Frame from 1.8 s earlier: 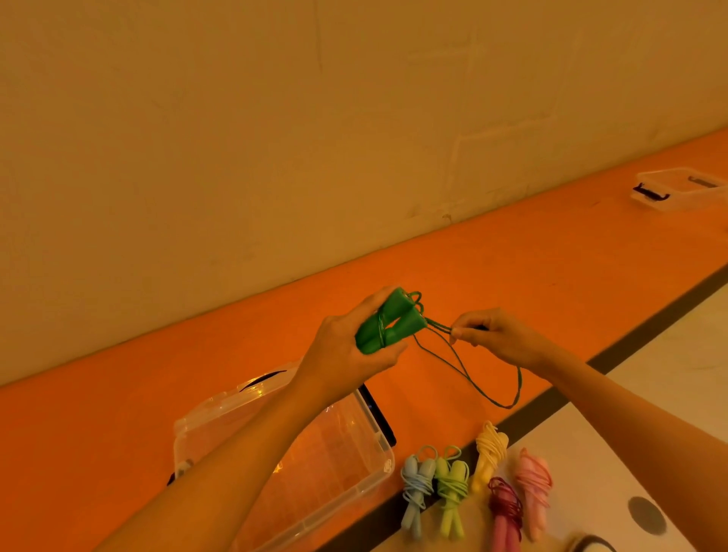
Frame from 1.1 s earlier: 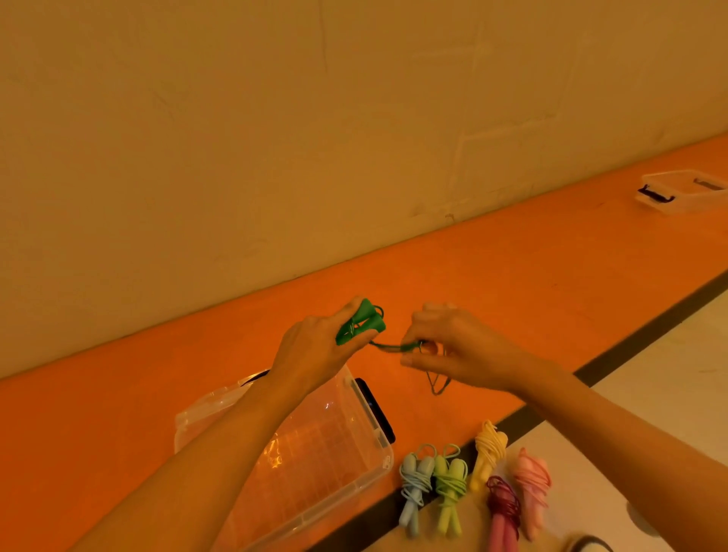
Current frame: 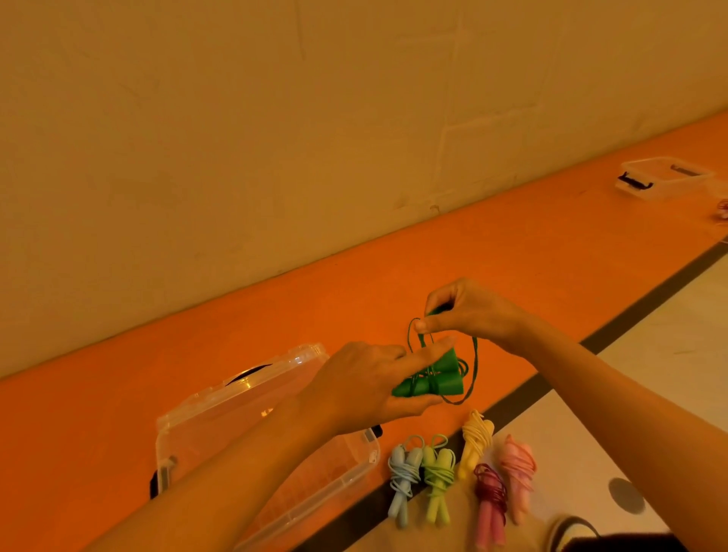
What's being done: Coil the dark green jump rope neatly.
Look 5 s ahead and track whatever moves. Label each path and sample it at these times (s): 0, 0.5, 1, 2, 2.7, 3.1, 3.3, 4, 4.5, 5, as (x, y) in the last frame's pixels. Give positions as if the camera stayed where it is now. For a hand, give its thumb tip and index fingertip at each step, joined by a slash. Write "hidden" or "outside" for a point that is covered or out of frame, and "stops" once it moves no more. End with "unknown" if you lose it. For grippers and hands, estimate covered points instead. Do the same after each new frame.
dark green jump rope: (428, 377) (402, 355) (400, 336) (335, 308) (412, 358) (377, 342) (398, 368) (365, 354) (422, 385) (359, 324)
left hand: (441, 392)/(452, 329) (416, 368)/(424, 307) (413, 348)/(408, 282) (348, 309)/(336, 266) (423, 370)/(415, 298) (388, 350)/(405, 303) (408, 376)/(433, 329) (376, 363)/(395, 320) (430, 397)/(448, 342) (376, 339)/(364, 281)
right hand: (413, 327)/(431, 331) (465, 292)/(462, 303) (437, 304)/(441, 307) (352, 366)/(353, 365) (412, 304)/(443, 311) (469, 277)/(461, 290) (476, 269)/(486, 278) (487, 248)/(483, 270) (437, 285)/(440, 297) (421, 327)/(417, 336)

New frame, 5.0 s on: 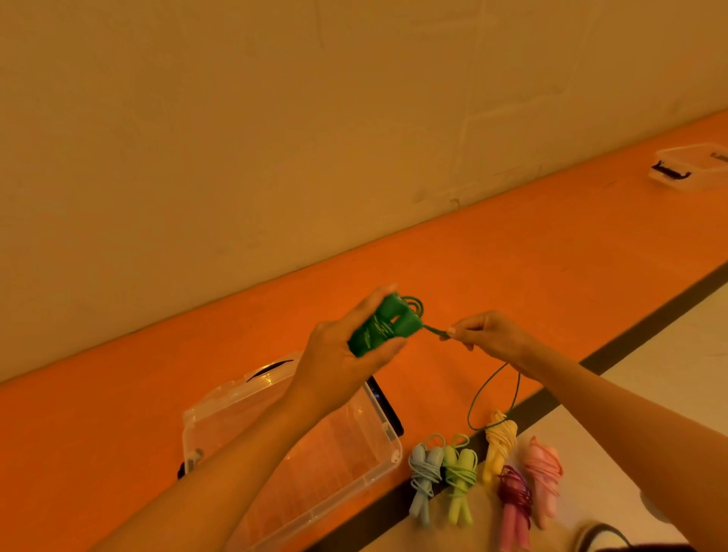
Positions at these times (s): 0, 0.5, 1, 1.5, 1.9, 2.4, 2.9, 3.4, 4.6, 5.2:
dark green jump rope: (383, 326) (337, 314) (386, 341) (423, 353) (457, 401) (440, 385) (428, 382) (454, 418) (345, 312) (457, 375)
left hand: (404, 343)/(392, 283) (350, 314)/(335, 280) (377, 323)/(383, 296) (436, 361)/(421, 299) (464, 400)/(487, 362) (453, 400)/(472, 339) (441, 399)/(453, 335) (471, 437)/(494, 371) (359, 315)/(342, 281) (475, 387)/(461, 325)
right hand: (447, 327)/(442, 337) (383, 420)/(391, 424) (404, 293)/(405, 295) (433, 287)/(444, 288) (424, 318)/(442, 318) (443, 317)/(454, 324) (504, 308)/(494, 313) (474, 316)/(478, 315) (412, 366)/(415, 367) (447, 269)/(469, 289)

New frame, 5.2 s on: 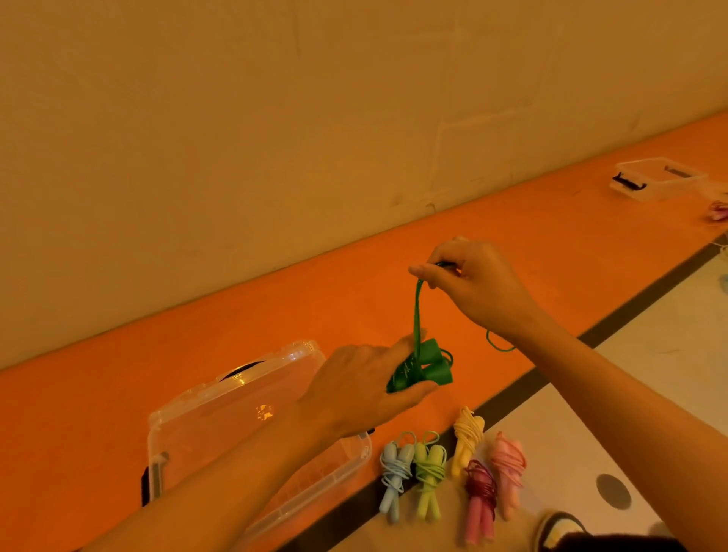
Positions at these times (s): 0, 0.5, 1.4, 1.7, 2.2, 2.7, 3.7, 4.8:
dark green jump rope: (417, 368) (440, 386) (395, 370) (422, 396) (351, 317) (317, 322) (361, 338) (340, 318)
left hand: (433, 378)/(423, 320) (453, 403)/(465, 340) (401, 378)/(414, 330) (433, 408)/(440, 359) (363, 319)/(359, 294) (329, 320)/(320, 304) (378, 344)/(366, 310) (359, 336)/(334, 297)
right hand: (408, 265)/(429, 285) (407, 302)/(426, 323) (453, 289)/(450, 296) (430, 313)/(431, 318) (420, 349)/(412, 353) (362, 405)/(369, 407) (406, 316)/(410, 320) (390, 330)/(402, 340)

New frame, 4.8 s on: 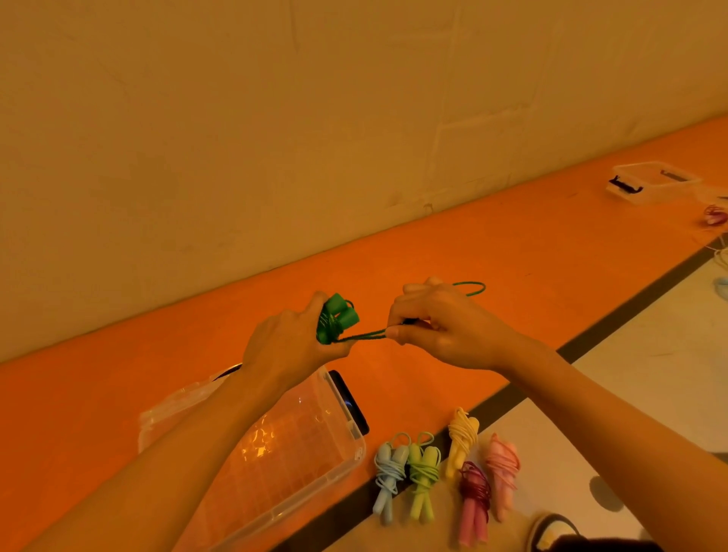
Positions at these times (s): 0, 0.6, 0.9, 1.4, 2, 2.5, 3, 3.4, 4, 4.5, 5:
dark green jump rope: (334, 319) (379, 354) (394, 356) (409, 383) (391, 359) (408, 374) (392, 363) (394, 362) (344, 309) (329, 305) (389, 356)
left hand: (354, 337)/(329, 297) (395, 364)/(377, 329) (409, 372)/(396, 308) (419, 391)/(433, 339) (396, 365)/(410, 316) (413, 391)/(421, 342) (397, 377)/(407, 331) (410, 376)/(412, 326) (361, 314)/(348, 291) (344, 314)/(323, 285) (408, 372)/(393, 325)
right hand: (385, 331)/(397, 342) (395, 299)/(400, 310) (399, 301)/(408, 307) (384, 319)/(400, 324) (425, 291)/(425, 296) (406, 310)/(416, 311) (442, 283)/(444, 294) (423, 311)/(428, 324) (393, 368)/(402, 383) (387, 347)/(392, 344) (391, 310)/(395, 315)

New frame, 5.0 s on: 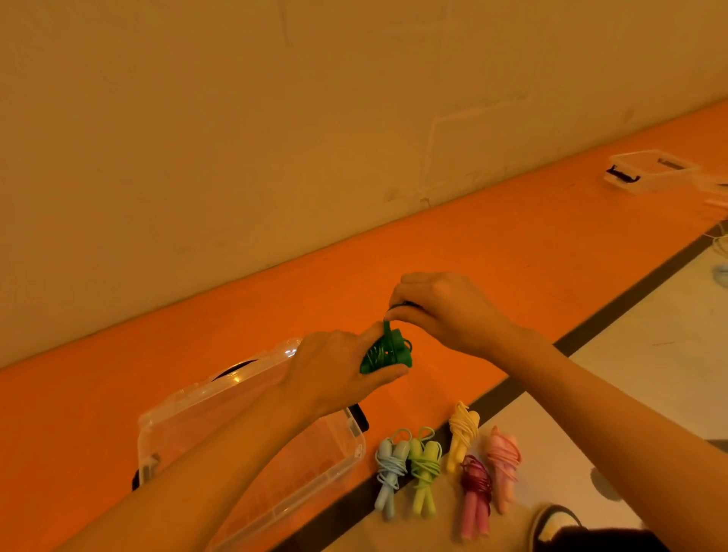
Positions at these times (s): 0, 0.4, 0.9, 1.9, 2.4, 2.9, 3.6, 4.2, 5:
dark green jump rope: (384, 353) (397, 355) (405, 372) (375, 338) (365, 330) (363, 326) (365, 328) (370, 326) (371, 330)
left hand: (404, 368)/(389, 321) (413, 367)/(397, 330) (415, 391)/(417, 334) (387, 352)/(384, 303) (379, 343)/(374, 296) (375, 339)/(368, 293) (377, 341)/(371, 297) (381, 338)/(375, 293) (382, 343)/(379, 293)
right hand: (385, 306)/(391, 311) (402, 308)/(410, 309) (400, 325)/(407, 329) (419, 298)/(413, 281) (401, 306)/(396, 307) (394, 316)/(395, 301) (397, 315)/(393, 295) (403, 306)/(396, 296) (399, 296)/(392, 309)

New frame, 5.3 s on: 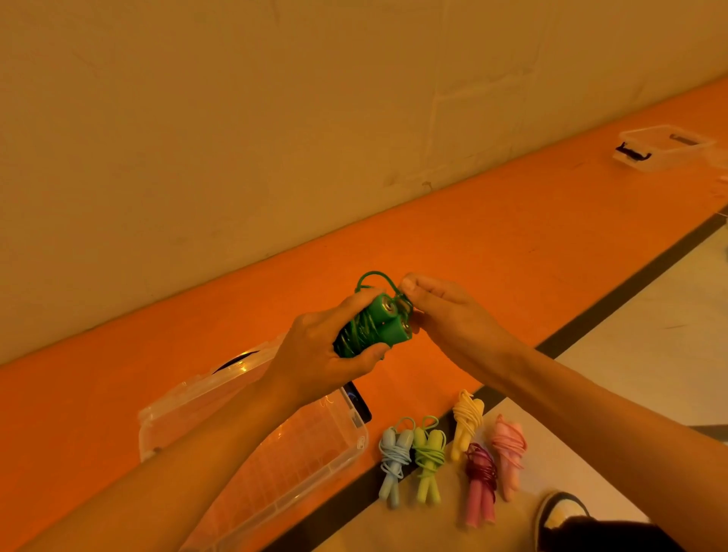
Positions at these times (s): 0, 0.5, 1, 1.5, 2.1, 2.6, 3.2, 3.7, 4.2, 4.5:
dark green jump rope: (372, 327) (370, 326) (368, 322) (363, 320) (366, 325) (408, 357) (490, 412) (506, 444) (543, 477) (547, 486)
left hand: (384, 341)/(382, 287) (382, 340)/(378, 290) (381, 335)/(374, 284) (375, 332)/(368, 282) (384, 332)/(365, 295) (404, 352)/(398, 315) (482, 419)/(474, 369) (493, 444)/(493, 403) (487, 458)/(472, 444) (498, 472)/(474, 439)
right hand: (398, 283)/(394, 310) (404, 294)/(407, 306) (399, 301)/(402, 305) (440, 278)/(440, 287) (414, 305)/(405, 293) (426, 352)/(423, 317) (480, 404)/(497, 366) (493, 432)/(506, 403) (532, 468)/(553, 446) (536, 475)/(559, 459)

